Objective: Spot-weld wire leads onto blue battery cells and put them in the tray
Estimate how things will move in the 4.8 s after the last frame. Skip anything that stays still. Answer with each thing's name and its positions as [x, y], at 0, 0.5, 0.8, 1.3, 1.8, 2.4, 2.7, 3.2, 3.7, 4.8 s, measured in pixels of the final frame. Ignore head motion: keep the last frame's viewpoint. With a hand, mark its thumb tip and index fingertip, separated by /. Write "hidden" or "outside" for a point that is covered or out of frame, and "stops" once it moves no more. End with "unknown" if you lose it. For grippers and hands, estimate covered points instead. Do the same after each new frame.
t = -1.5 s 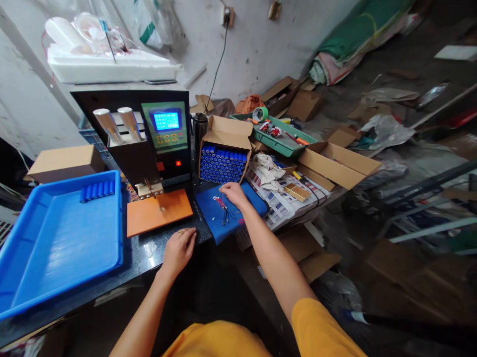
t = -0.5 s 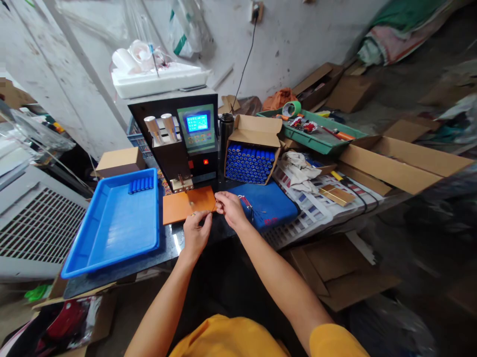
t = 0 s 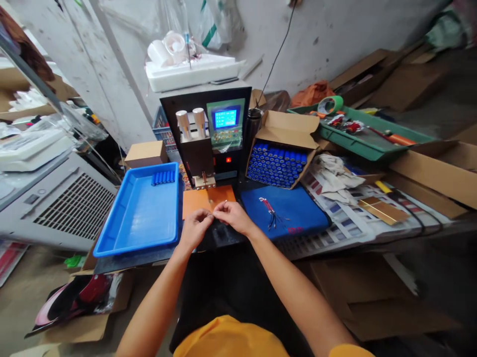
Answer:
blue cylindrical battery cell: [154, 179] [153, 178] [153, 178] [169, 196] [207, 197] [206, 197] [206, 197] [206, 198] [205, 197] [210, 197]
red and black wire lead: [215, 209] [218, 199] [221, 199] [222, 197] [223, 195] [216, 192] [214, 191] [214, 191] [214, 191] [213, 204]
left hand: [214, 216]/[212, 220] [155, 176]/[155, 177] [155, 182]/[155, 182] [176, 199]/[174, 194] [212, 199]/[212, 198] [211, 199]/[212, 195] [211, 199]/[211, 193] [210, 199]/[211, 193] [210, 199]/[211, 193] [210, 210]/[213, 213]
right hand: [212, 213]/[215, 214] [213, 198]/[216, 201] [215, 197]/[217, 201] [218, 195]/[219, 198] [220, 193]/[220, 197] [211, 190]/[210, 192] [209, 189]/[209, 192] [209, 190]/[208, 192] [210, 189]/[209, 191] [215, 194]/[217, 202]

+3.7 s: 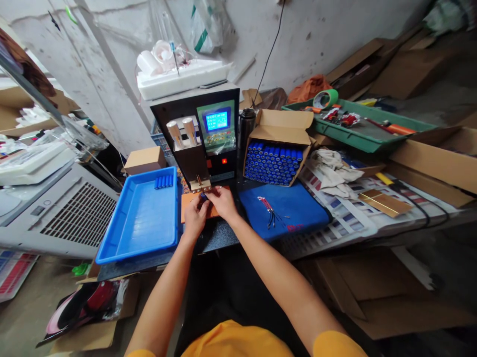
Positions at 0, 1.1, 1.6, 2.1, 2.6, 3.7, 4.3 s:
red and black wire lead: [211, 192] [210, 205] [211, 207] [218, 201] [216, 197] [209, 193] [210, 193]
left hand: [208, 201]/[208, 195] [207, 212]/[210, 215] [207, 212]/[207, 210] [209, 205]/[209, 196] [209, 201]/[209, 199] stops
right hand: [206, 192]/[205, 194] [210, 196]/[213, 204] [210, 204]/[212, 207] [217, 194]/[221, 200] [215, 192]/[219, 198] [207, 191]/[209, 197] [207, 191]/[209, 197]

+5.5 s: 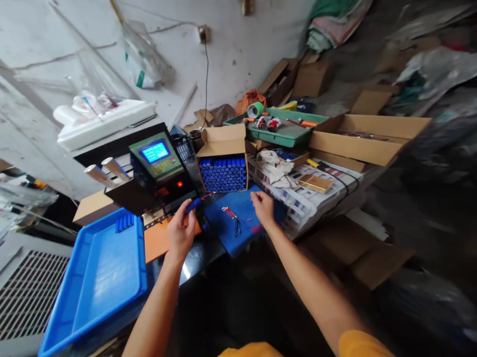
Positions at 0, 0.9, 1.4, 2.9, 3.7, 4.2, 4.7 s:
blue cylindrical battery cell: [193, 205] [211, 165] [215, 164] hidden hidden hidden hidden
red and black wire lead: hidden hidden hidden [227, 211] [229, 200] [211, 212] [192, 228]
left hand: [192, 212]/[189, 200] [208, 171]/[212, 160] [213, 170]/[215, 158] [205, 254]/[210, 249] [201, 248]/[203, 241] [201, 239]/[201, 233] [191, 232]/[192, 229]
right hand: [251, 191]/[251, 200] [253, 196]/[251, 203] [252, 197]/[251, 203] [225, 207]/[224, 209] [228, 183]/[230, 189] [208, 198]/[211, 203] [187, 209]/[191, 215]

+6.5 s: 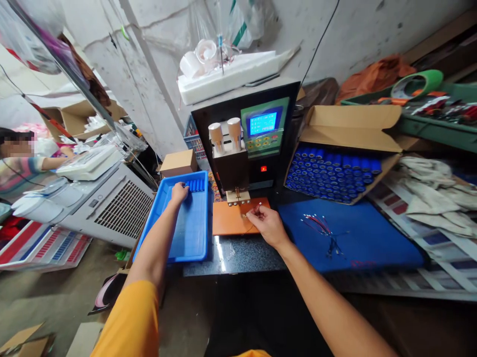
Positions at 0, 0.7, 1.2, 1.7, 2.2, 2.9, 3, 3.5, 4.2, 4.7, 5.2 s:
blue cylindrical battery cell: [189, 186] [218, 215] [240, 213] [238, 212] [237, 212] [237, 213] [237, 212] [235, 214] [239, 214] stops
red and black wire lead: [252, 212] [262, 211] [258, 208] [248, 207] [247, 206] [246, 207] [247, 205] [246, 213] [249, 214] [252, 216] [243, 221]
left hand: [190, 186]/[188, 186] [226, 219]/[222, 210] [244, 216]/[244, 210] [244, 215]/[244, 208] [243, 215]/[242, 207] [241, 215]/[242, 208] [241, 215]/[242, 208] [241, 215]/[242, 211] [239, 214]/[238, 207] [240, 225]/[240, 223] [241, 223]/[242, 226]
right hand: [245, 212]/[249, 216] [259, 206]/[258, 211] [253, 206]/[253, 210] [245, 204]/[243, 207] [242, 203]/[241, 206] [243, 204]/[241, 206] [243, 204]/[241, 206] [245, 212]/[251, 220] [248, 211]/[254, 220] [251, 208]/[256, 218] [243, 221]/[242, 223]

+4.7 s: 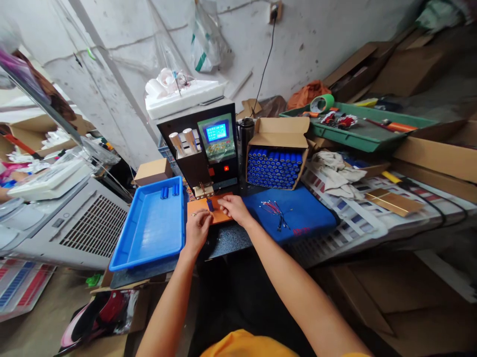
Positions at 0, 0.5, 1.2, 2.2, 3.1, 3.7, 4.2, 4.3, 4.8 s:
left hand: [210, 216]/[211, 215] [211, 214]/[213, 217] [214, 214]/[213, 201] [211, 206]/[212, 203] [210, 207]/[211, 202] [210, 207]/[210, 202] [211, 207]/[211, 202] [212, 206]/[211, 202] [214, 212]/[212, 205]
right hand: [217, 199]/[222, 207] [212, 211]/[212, 213] [220, 199]/[224, 206] [214, 197]/[216, 204] [210, 198]/[212, 203] [210, 198]/[212, 203] [209, 198]/[212, 202] [209, 198]/[212, 202] [258, 192]/[259, 199]

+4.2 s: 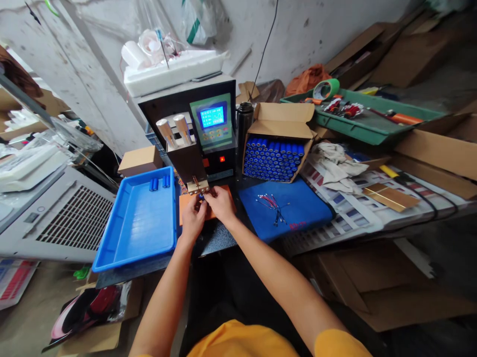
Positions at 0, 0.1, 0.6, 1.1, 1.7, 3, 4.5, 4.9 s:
blue cylindrical battery cell: [200, 198] [201, 198] [204, 206] [262, 157] [272, 145] hidden hidden hidden
red and black wire lead: [208, 193] [208, 193] [212, 206] hidden hidden hidden hidden hidden
red and black wire lead: hidden hidden hidden hidden hidden [272, 197] [224, 208] [213, 209]
left hand: [206, 201]/[205, 196] [206, 200]/[206, 196] [209, 207]/[207, 199] [262, 163]/[262, 152] [277, 153]/[275, 141] [240, 240]/[243, 235] [223, 216]/[224, 213] [212, 213]/[215, 215]
right hand: [204, 192]/[206, 197] [204, 192]/[206, 197] [257, 187]/[257, 193] [302, 191]/[296, 196] [304, 192]/[297, 198] [272, 189]/[275, 195] [223, 196]/[226, 204] [212, 211]/[213, 211]

